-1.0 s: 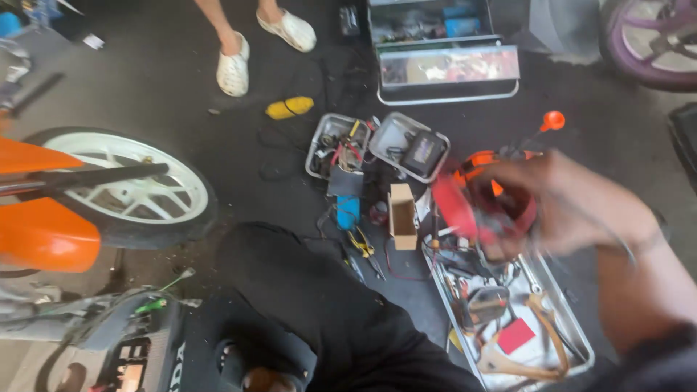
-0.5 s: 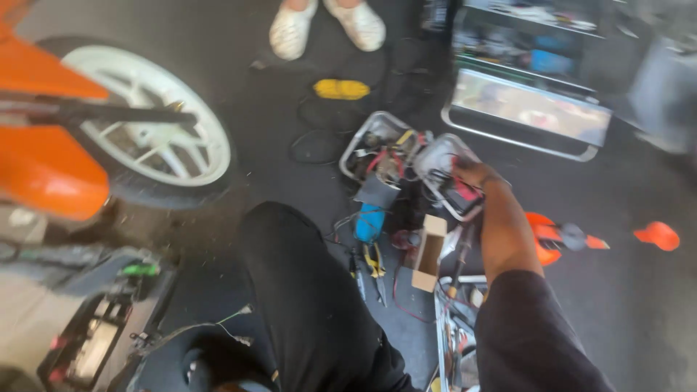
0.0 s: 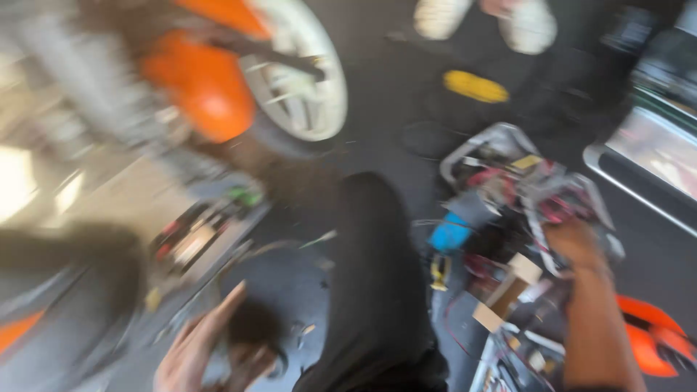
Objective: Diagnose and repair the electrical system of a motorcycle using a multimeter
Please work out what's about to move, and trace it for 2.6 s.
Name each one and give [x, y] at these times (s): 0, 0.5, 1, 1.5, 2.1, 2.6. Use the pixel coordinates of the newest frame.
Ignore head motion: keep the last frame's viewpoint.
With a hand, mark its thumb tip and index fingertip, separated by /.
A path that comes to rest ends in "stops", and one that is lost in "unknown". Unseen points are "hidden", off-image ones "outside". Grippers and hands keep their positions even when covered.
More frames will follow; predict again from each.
coiled red and black test leads: [559, 207] [536, 231] [536, 231] [536, 231] hidden hidden
short wiring harness with connectors: [272, 246] outside [150, 289] [206, 288] [207, 318] [207, 320]
right hand: [538, 222]/[543, 224] [247, 248]/[235, 281] [154, 311]/[149, 298] [205, 302]/[213, 286] [218, 321]/[221, 315] [221, 317]/[217, 315]

